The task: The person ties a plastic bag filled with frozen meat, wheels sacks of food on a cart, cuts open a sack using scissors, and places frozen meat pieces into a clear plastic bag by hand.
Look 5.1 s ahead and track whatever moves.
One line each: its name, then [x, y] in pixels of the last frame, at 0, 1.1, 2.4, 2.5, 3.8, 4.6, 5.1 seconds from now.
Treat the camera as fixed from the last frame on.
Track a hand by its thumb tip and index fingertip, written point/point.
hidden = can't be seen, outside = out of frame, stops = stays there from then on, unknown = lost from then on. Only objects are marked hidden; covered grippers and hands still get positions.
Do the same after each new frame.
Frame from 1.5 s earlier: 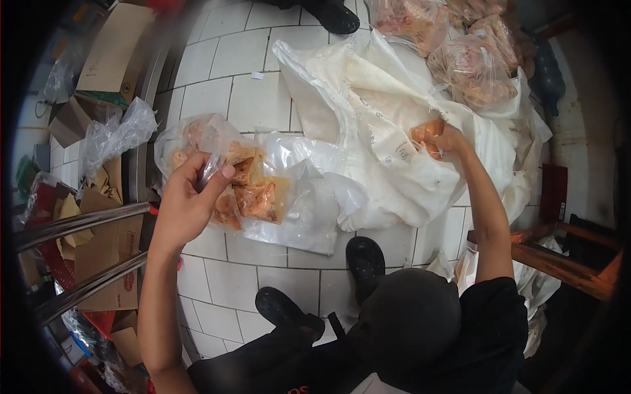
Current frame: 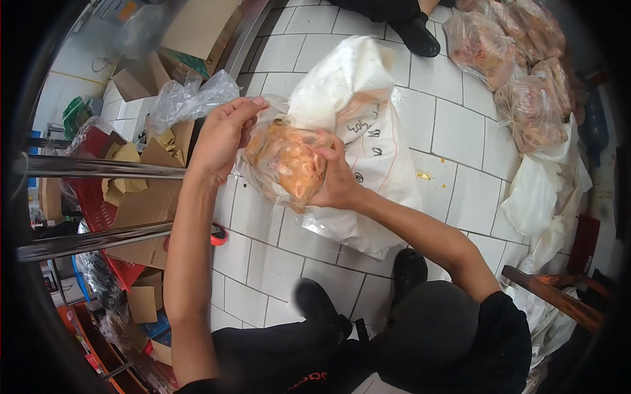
clear plastic bag of frozen meat: [268, 163] [290, 176] [278, 178] [283, 175] [272, 212] [287, 314] [287, 330]
frozen meat piece: [296, 163] [583, 225] hidden hidden hidden hidden hidden
empty white woven sack: [360, 143] [476, 181] [430, 176] stops
left hand: [260, 100]/[270, 107] [269, 101]/[276, 113] [255, 110]/[251, 128] [258, 114]/[253, 128] [213, 151]/[207, 151] [281, 209]/[267, 207] [322, 298]/[319, 283]

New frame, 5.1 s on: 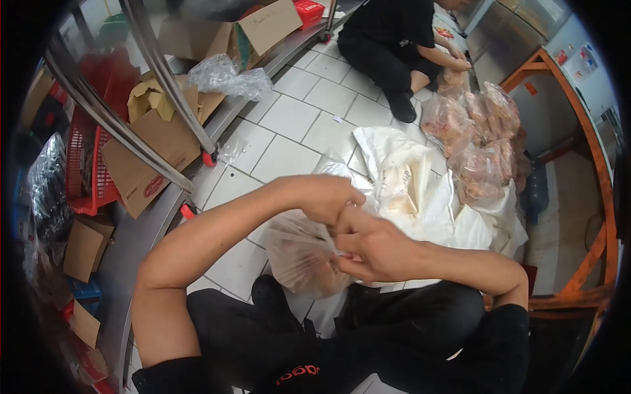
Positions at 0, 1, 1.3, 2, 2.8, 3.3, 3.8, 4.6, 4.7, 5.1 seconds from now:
clear plastic bag of frozen meat: [308, 254] [328, 240] [320, 239] [321, 237] [324, 229] [312, 229] [309, 233] [311, 235] [312, 236] [308, 231]
left hand: [345, 223]/[340, 215] [334, 218]/[330, 215] [332, 210]/[322, 203] [335, 214]/[334, 213] [264, 230]/[257, 224] [301, 201]/[304, 211] [308, 212]/[305, 215] [312, 221]/[306, 222] [309, 222]/[302, 221] [307, 218]/[299, 219]
right hand: [341, 258]/[353, 252] [355, 203]/[360, 199] [345, 244]/[335, 240] [341, 222]/[346, 218] [387, 215]/[390, 223] [344, 245]/[343, 242] [306, 203]/[310, 210] [319, 223]/[313, 188] [318, 220]/[311, 187] [322, 223]/[319, 214]

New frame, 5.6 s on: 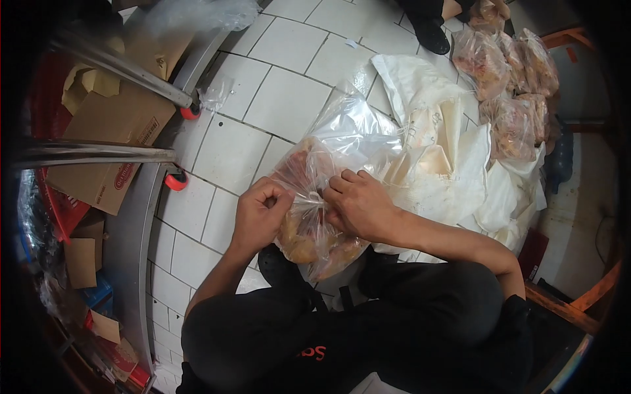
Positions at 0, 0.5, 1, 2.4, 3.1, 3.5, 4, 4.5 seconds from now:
clear plastic bag of frozen meat: [315, 212] [320, 223] [323, 213] [535, 93] [529, 96] stops
empty white woven sack: [432, 146] [432, 146] [432, 146] [432, 146] [405, 156] [537, 207] [519, 212] [519, 212]
left hand: [291, 192]/[287, 202] [320, 207]/[309, 201] [352, 227]/[319, 217] [581, 192]/[607, 164] [575, 270]/[571, 269] [535, 304]/[541, 289] [448, 285]/[440, 276] [387, 201]/[379, 187]
right hand: [331, 212]/[330, 198] [334, 212]/[329, 191] [377, 227]/[375, 229] [561, 152]/[562, 138] [416, 203]/[425, 178] [563, 237]/[574, 229] [397, 174]/[414, 154] [405, 201]/[416, 188]

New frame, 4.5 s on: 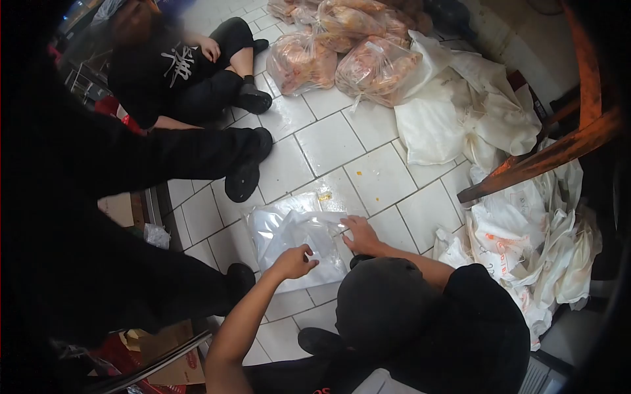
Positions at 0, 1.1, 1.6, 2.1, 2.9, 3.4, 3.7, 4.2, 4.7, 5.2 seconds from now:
left hand: [317, 264]/[309, 256] [255, 265]/[256, 263] [249, 267]/[246, 263] [236, 387]/[246, 392] unknown
right hand: [345, 237]/[343, 221] [153, 294]/[127, 262] unknown

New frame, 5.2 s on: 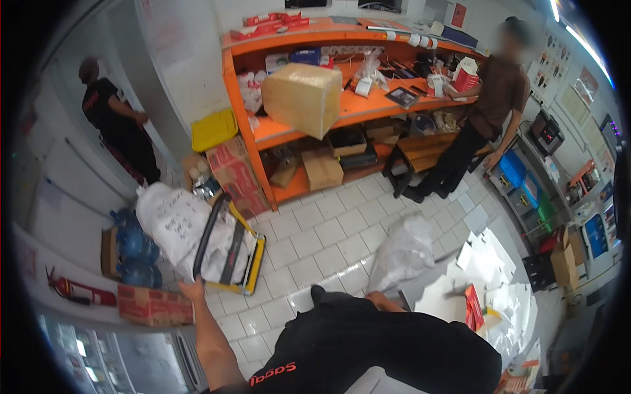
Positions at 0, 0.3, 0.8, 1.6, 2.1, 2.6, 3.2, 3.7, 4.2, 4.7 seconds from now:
yellow cart loaded with white sacks: [202, 241] [204, 237] [201, 240] [220, 230] [232, 231] [247, 227] stops
left hand: [199, 276]/[182, 279] [208, 269]/[193, 269] [209, 266]/[205, 269] [261, 216]/[254, 227] [290, 208]/[281, 222] [206, 217]/[208, 218] [215, 251]/[214, 256] [282, 274]/[287, 277] [319, 273]/[311, 281] [309, 281]/[315, 283]
right hand: [360, 304]/[364, 303] [353, 256]/[359, 260] [362, 241]/[364, 244] [365, 218]/[366, 221] [308, 177]/[313, 182] [279, 178]/[285, 162] [266, 269]/[268, 271] [295, 274]/[301, 280] [333, 289]/[331, 291] [329, 296]/[328, 297]

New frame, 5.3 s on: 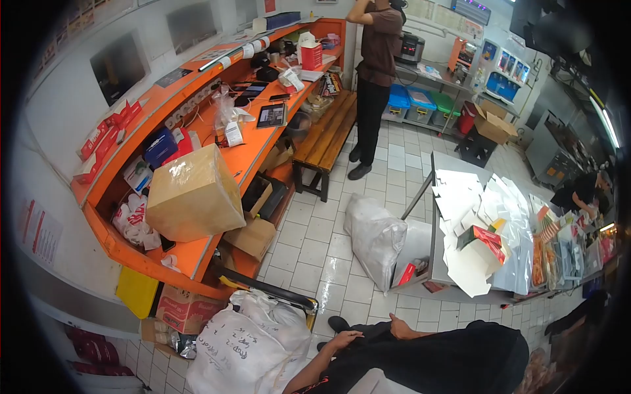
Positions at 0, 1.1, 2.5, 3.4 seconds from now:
small folded banknote: hidden hidden [300, 140] [148, 172]
left hand: [359, 335]/[364, 335] [384, 288]/[390, 284] [274, 248]/[273, 254] [291, 255]/[296, 259]
right hand: [394, 329]/[395, 330] [401, 289]/[408, 291] [304, 140]/[303, 142] [153, 171]/[153, 171]

